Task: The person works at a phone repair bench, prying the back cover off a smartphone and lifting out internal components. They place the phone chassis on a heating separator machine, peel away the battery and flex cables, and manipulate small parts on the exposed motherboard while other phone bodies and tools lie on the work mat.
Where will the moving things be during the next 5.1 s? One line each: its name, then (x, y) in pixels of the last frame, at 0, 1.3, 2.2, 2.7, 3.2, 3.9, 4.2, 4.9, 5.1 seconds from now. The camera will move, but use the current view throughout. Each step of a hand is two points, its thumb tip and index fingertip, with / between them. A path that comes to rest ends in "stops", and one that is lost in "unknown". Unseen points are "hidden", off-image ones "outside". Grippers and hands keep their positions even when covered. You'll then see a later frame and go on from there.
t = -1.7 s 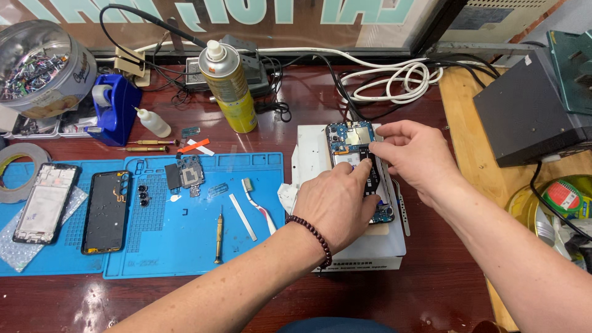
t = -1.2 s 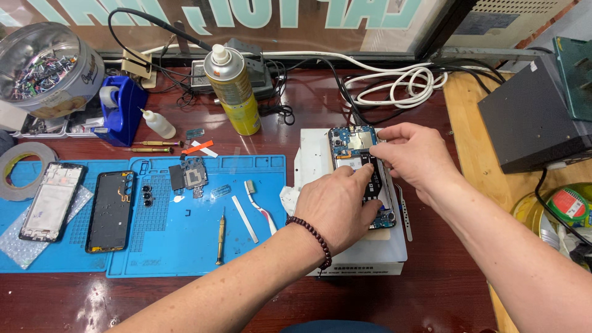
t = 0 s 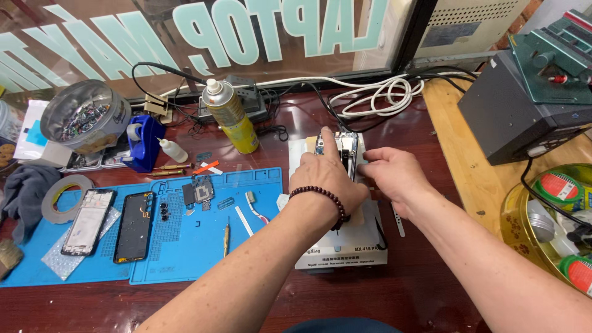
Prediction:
opened smartphone chassis with exposed motherboard and battery: (344, 165) (325, 167) (327, 168) (326, 167) (327, 167) (323, 162) stops
left hand: (363, 193)/(316, 126) (344, 202)/(339, 174) (340, 203)/(334, 176) (338, 199)/(333, 174) (338, 201)/(331, 180) (335, 198)/(330, 181) (336, 198)/(329, 180) (336, 198)/(330, 180) (335, 195)/(333, 175)
right hand: (359, 166)/(358, 157) (358, 182)/(347, 170) (357, 183)/(348, 168) (355, 184)/(342, 161) (355, 160)/(346, 135) (337, 152)/(310, 129) (336, 152)/(309, 138) (348, 156)/(343, 147) (351, 173)/(340, 162)

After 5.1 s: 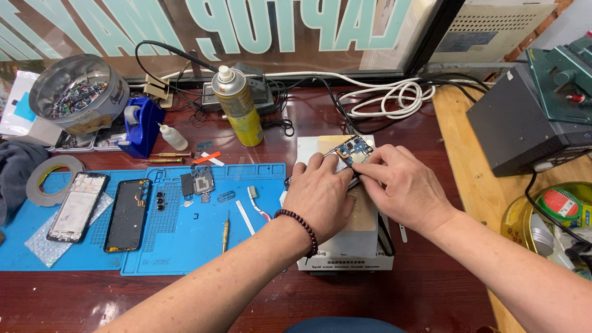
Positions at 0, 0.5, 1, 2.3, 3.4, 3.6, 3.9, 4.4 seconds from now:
opened smartphone chassis with exposed motherboard and battery: (337, 165) (334, 176) (331, 175) (332, 159) (344, 177) stops
curved metal tweezers: (402, 231) (402, 231) (402, 231) (402, 231) (402, 231) (402, 231) (402, 231) (395, 214)
translucent grey silicone pad: (358, 205) (358, 205) (358, 205) (343, 197) (317, 177) stops
left hand: (349, 200)/(347, 179) (292, 167)/(277, 151) (303, 197)/(303, 190) (293, 167)/(303, 167) (271, 186)/(270, 190) (274, 200)/(272, 203) (289, 201)/(289, 205) (292, 199)/(292, 203)
right hand: (367, 179)/(356, 166) (369, 177)/(376, 144) (362, 171)/(373, 151) (370, 183)/(370, 168) (415, 170)/(411, 163) (425, 203)/(423, 199) (402, 201)/(400, 199) (388, 220)/(398, 203)

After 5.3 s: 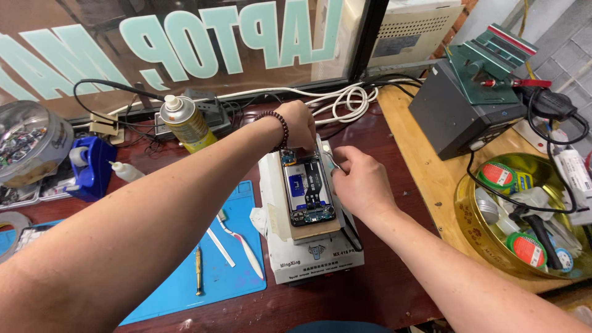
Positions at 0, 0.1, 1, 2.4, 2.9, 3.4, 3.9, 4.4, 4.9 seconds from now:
curved metal tweezers: (336, 166) (332, 165) (321, 161) (322, 150) stops
left hand: (310, 150)/(310, 144) (313, 154)/(311, 150) (322, 155)/(310, 153) stops

